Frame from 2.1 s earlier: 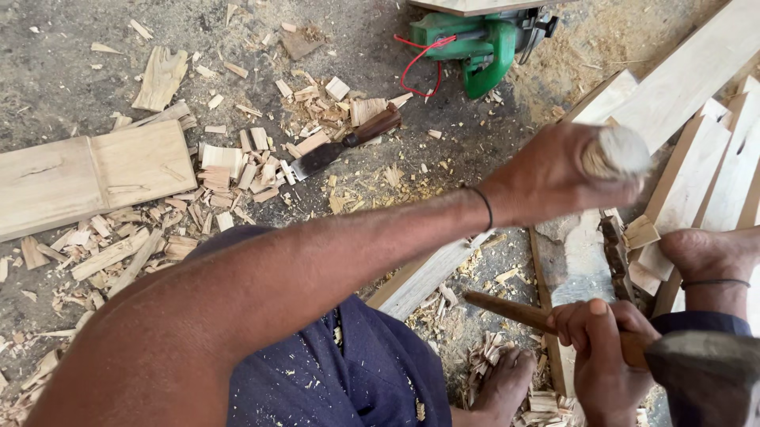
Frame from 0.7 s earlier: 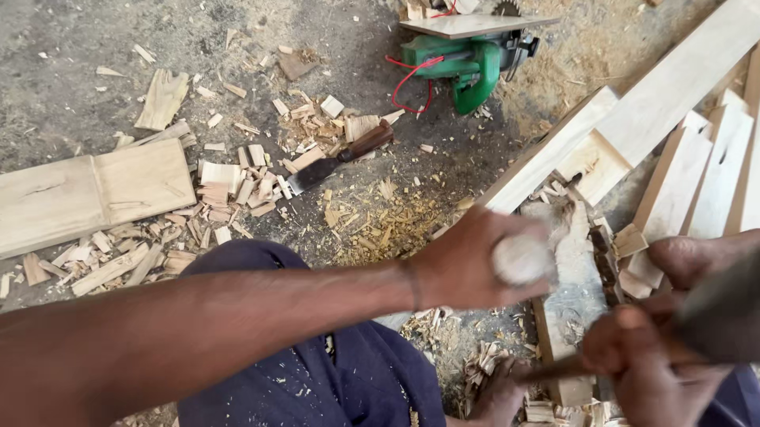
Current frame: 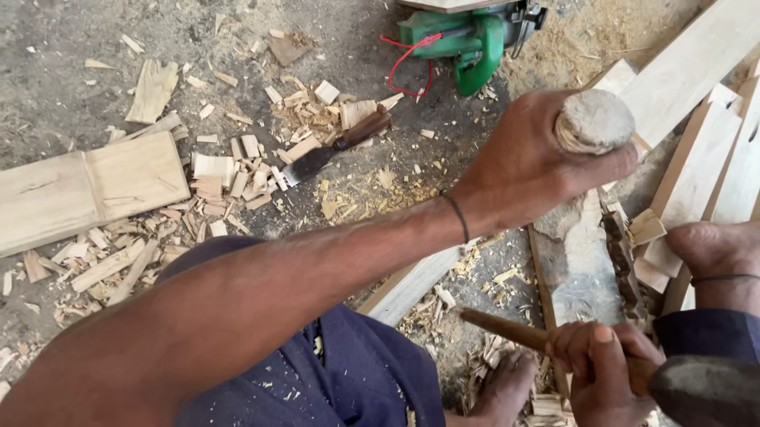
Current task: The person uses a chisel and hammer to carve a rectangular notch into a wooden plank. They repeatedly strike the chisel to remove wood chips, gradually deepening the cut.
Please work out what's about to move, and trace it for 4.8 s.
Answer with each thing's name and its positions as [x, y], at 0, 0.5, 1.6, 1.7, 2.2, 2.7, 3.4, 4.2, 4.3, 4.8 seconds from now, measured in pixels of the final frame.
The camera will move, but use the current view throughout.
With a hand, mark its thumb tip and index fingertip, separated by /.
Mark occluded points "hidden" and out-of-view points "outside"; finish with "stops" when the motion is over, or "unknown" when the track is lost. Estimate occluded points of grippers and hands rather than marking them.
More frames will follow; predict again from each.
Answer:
chisel with worn round wooden handle: [594, 123] [611, 138] [628, 159] [601, 161] [610, 163] [599, 164] [634, 123] [602, 136] [601, 134] [632, 162]
hammer with wooden handle: [641, 374] [644, 362] [715, 218] [721, 205] outside [756, 297] [643, 358] [645, 360] [646, 360] [651, 363]
left hand: [631, 165]/[620, 150] [634, 179]/[626, 160] [650, 202]/[645, 170] [637, 205]/[627, 178] [630, 197]/[624, 174] [619, 191]/[609, 174] [642, 146]/[604, 161] [633, 162]/[622, 154] [632, 159]/[619, 152] [662, 199]/[656, 180]
right hand: [602, 332]/[597, 364] [600, 318]/[599, 357] [681, 246]/[654, 249] [708, 244]/[671, 247] [694, 204]/[661, 224] [662, 212]/[661, 247] [596, 310]/[588, 334] [601, 310]/[595, 340] [602, 310]/[596, 340] [610, 314]/[603, 344]

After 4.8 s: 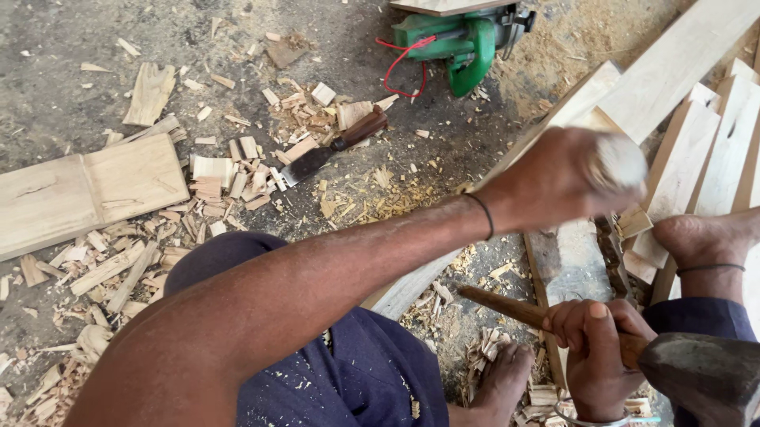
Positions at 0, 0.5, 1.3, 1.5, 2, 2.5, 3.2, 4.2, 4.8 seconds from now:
chisel with worn round wooden handle: [615, 164] [609, 140] [589, 153] [614, 147] [587, 165] [551, 201] [585, 112] [612, 136] [614, 150]
hammer with wooden handle: [635, 351] [635, 346] [711, 190] [742, 373] outside [687, 220] [638, 329] [636, 331] [641, 335]
left hand: [642, 198]/[636, 180] [636, 171]/[625, 143] [621, 179]/[608, 153] [639, 172]/[627, 146] [619, 187]/[608, 159] [581, 234]/[566, 222] [594, 114]/[582, 130] [642, 163]/[629, 152] [645, 178]/[631, 162]
right hand: [596, 307]/[591, 336] [590, 306]/[585, 332] [658, 222]/[664, 259] [665, 144]/[654, 179] [663, 210]/[659, 247] [658, 243]/[661, 276] [602, 294]/[596, 315] stops

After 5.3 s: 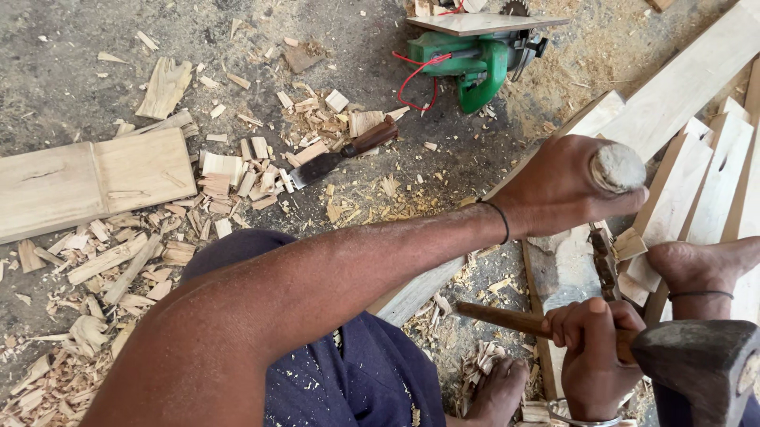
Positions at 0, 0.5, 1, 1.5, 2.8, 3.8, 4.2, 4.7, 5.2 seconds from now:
chisel with worn round wooden handle: [617, 170] [621, 170] [614, 180] [591, 186] [615, 154] [624, 168] [623, 163] [640, 197] [637, 187]
hammer with wooden handle: [629, 344] [711, 307] [757, 415] [755, 219] [638, 372] [632, 369] [632, 366] [633, 363] [681, 351]
left hand: [645, 205]/[632, 190] [644, 203]/[628, 190] [631, 209]/[621, 193] [607, 214]/[603, 192] [608, 170]/[589, 177] [649, 193]/[637, 176] [650, 190]/[636, 175] [663, 231]/[656, 205] [655, 220]/[651, 196]
right hand: [593, 301]/[585, 328] [686, 243]/[656, 248] outside/[697, 177] [711, 255]/[662, 259] [601, 331]/[592, 354] [592, 327]/[590, 357] [592, 321]/[592, 354] [596, 320]/[592, 350] [672, 274]/[663, 309]

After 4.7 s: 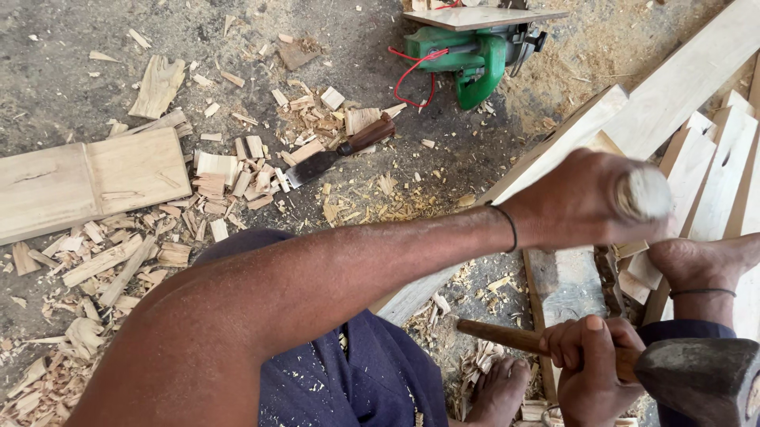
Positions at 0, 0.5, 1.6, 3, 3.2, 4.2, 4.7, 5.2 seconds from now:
chisel with worn round wooden handle: [640, 196] [637, 185] [609, 179] [567, 212] [562, 226] [620, 148] [625, 151] [638, 175]
hammer with wooden handle: [632, 364] [681, 353] [719, 215] [686, 240] [669, 342] [644, 375] [636, 370] [637, 371]
left hand: [663, 230]/[656, 204] [655, 219]/[651, 194] [639, 206]/[627, 180] [589, 241]/[573, 221] [600, 236]/[575, 220] [656, 172]/[640, 163] [654, 176]/[641, 159] [663, 197]/[653, 172]
right hand: [594, 320]/[590, 350] [672, 275]/[662, 310] [679, 254]/[676, 290] [659, 254]/[650, 295] [617, 304]/[601, 334] [606, 332]/[590, 362] [601, 326]/[591, 356] [600, 325]/[592, 354]

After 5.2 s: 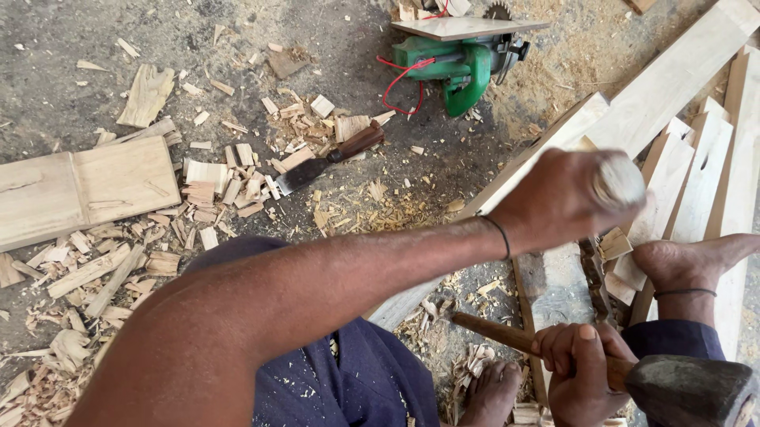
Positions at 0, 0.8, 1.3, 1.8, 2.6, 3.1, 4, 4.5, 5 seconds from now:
chisel with worn round wooden handle: [617, 183] [594, 187] [558, 185] [542, 185] [586, 184] [524, 228] [606, 176] [605, 150] [628, 196]
hammer with wooden handle: [622, 374] outside outside outside outside [711, 287] [628, 377] [625, 370] [621, 362]
left hand: [641, 203]/[632, 180] [622, 214]/[612, 199] [596, 205]/[584, 204] [577, 207]/[565, 207] [603, 207]/[592, 200] [552, 252]/[539, 233] [612, 189]/[592, 195] [638, 172]/[619, 169] [647, 229]/[641, 203]
right hand: [586, 329]/[579, 358] outside unknown

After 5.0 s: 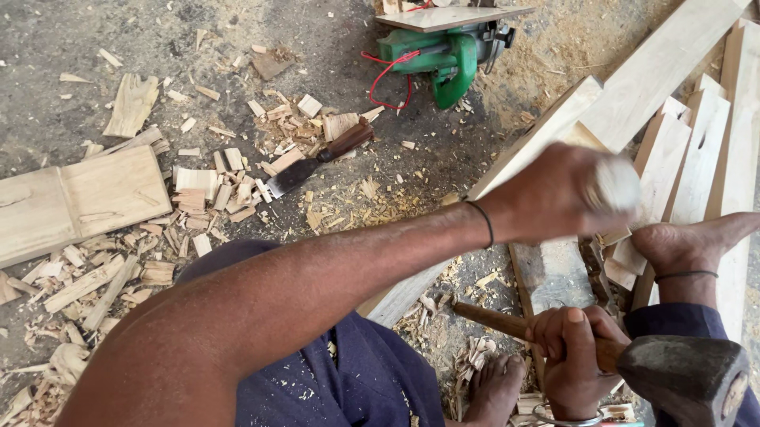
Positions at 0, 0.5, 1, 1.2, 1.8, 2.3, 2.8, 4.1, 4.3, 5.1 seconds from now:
chisel with worn round wooden handle: [613, 186] [609, 161] [612, 163] [609, 163] [606, 164] [592, 172] [567, 178] [562, 132] [583, 139] [593, 154]
hammer with wooden handle: [615, 355] [615, 354] [716, 328] [732, 337] [754, 289] hidden hidden [625, 364] [620, 358] [616, 349]
left hand: [633, 218]/[626, 193] [631, 192]/[620, 175] [630, 193]/[624, 171] [625, 199]/[624, 165] [626, 191]/[614, 176] [615, 200]/[599, 191] [584, 207]/[573, 195] [603, 151]/[590, 145] [613, 161]/[601, 150] [622, 181]/[610, 168]
right hand: [575, 311]/[568, 340] [576, 310]/[569, 341] [680, 232]/[673, 235] [673, 255]/[672, 239] [724, 212]/[687, 186] outside/[683, 165] outside/[695, 199] [586, 324]/[576, 346] [581, 317]/[573, 348] [577, 307]/[570, 335]

